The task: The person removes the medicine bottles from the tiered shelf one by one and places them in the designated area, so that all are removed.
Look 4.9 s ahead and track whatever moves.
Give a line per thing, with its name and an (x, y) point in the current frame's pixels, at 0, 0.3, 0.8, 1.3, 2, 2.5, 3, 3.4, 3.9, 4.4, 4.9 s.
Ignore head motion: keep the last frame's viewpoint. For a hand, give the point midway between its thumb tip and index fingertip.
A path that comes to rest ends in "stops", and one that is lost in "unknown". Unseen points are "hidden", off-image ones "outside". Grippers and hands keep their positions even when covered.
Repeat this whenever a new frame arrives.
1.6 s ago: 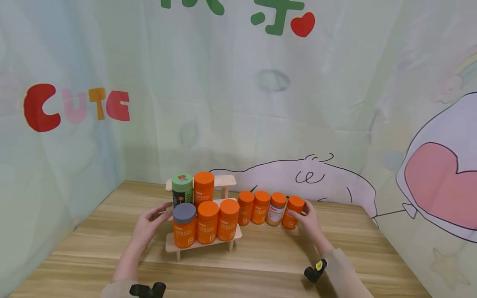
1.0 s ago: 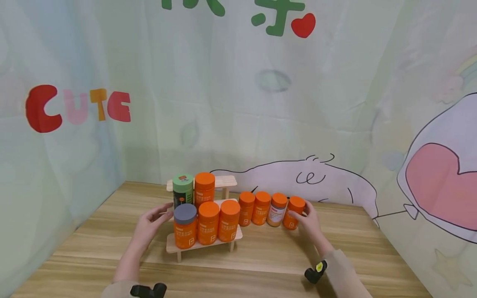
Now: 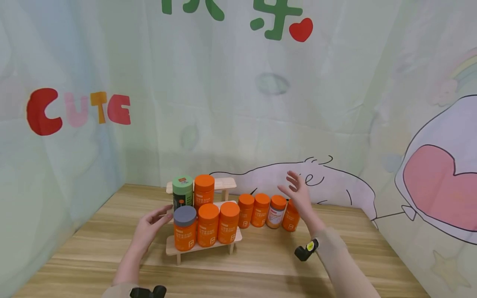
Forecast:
orange medicine bottle: (203, 190) (203, 190) (203, 190) (203, 190) (203, 190) (204, 191) (204, 191) (206, 190) (215, 188) (233, 187) (253, 184)
right hand: (274, 177) (262, 170) (237, 165) (213, 168) (198, 176) (194, 181) (193, 183) (194, 182) (204, 180) (222, 177) (243, 173)

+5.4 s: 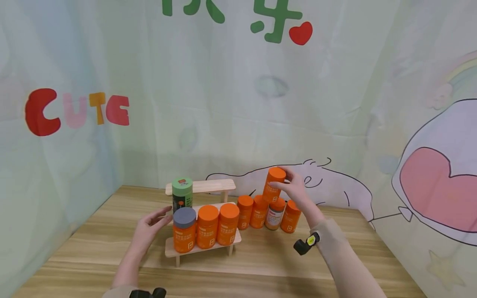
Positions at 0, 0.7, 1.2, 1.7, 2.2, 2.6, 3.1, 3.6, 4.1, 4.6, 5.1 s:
orange medicine bottle: (274, 185) (306, 186) (315, 197) (310, 210) (308, 215) stops
right hand: (264, 174) (297, 174) (305, 186) (300, 199) (299, 204) (299, 205) (299, 205) (300, 201) (298, 189) (276, 177) (250, 169)

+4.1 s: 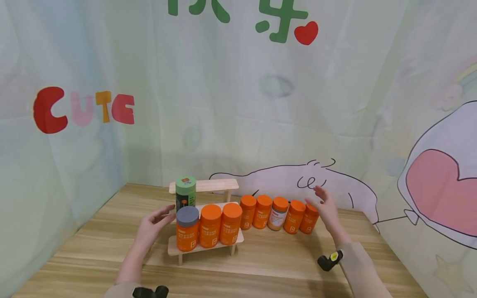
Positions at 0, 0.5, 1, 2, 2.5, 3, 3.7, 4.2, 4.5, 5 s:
green and black medicine bottle: (186, 193) (186, 193) (186, 193) (186, 193) (186, 193) (186, 193) (188, 191) (195, 190) (205, 189) (224, 186)
right hand: (301, 190) (279, 177) (254, 169) (201, 168) (181, 175) (175, 183) (176, 185) (184, 181) (194, 179) (213, 175)

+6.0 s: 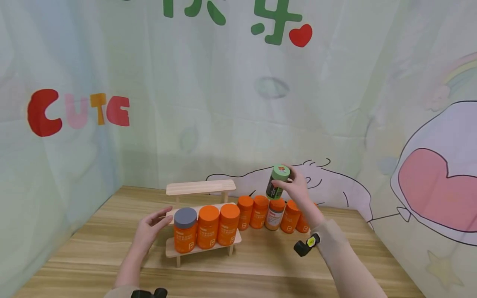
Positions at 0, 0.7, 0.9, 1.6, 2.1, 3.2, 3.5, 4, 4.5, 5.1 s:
green and black medicine bottle: (278, 182) (313, 186) (324, 190) (332, 206) (326, 217) (321, 222) stops
right hand: (268, 172) (303, 176) (314, 179) (323, 195) (317, 206) (312, 212) (312, 212) (314, 208) (311, 194) (287, 183)

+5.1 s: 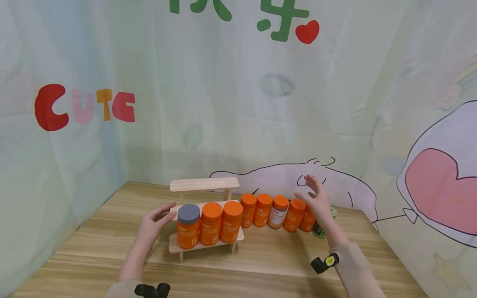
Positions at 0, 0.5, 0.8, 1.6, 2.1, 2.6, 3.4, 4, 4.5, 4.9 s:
orange medicine bottle: (231, 222) (231, 222) (231, 222) (231, 222) (231, 222) (232, 221) (231, 222) (248, 215) (257, 218) (256, 223)
right hand: (291, 181) (266, 182) (251, 188) (230, 203) (223, 210) (222, 211) (224, 211) (240, 204) (249, 207) (248, 212)

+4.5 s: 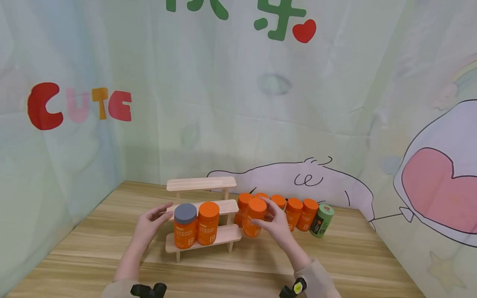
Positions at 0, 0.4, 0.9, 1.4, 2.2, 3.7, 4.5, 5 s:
orange medicine bottle: (254, 218) (253, 223) (251, 225) stops
right hand: (246, 207) (245, 211) (242, 214) (241, 215) (240, 215) (216, 205) (199, 215) (199, 215)

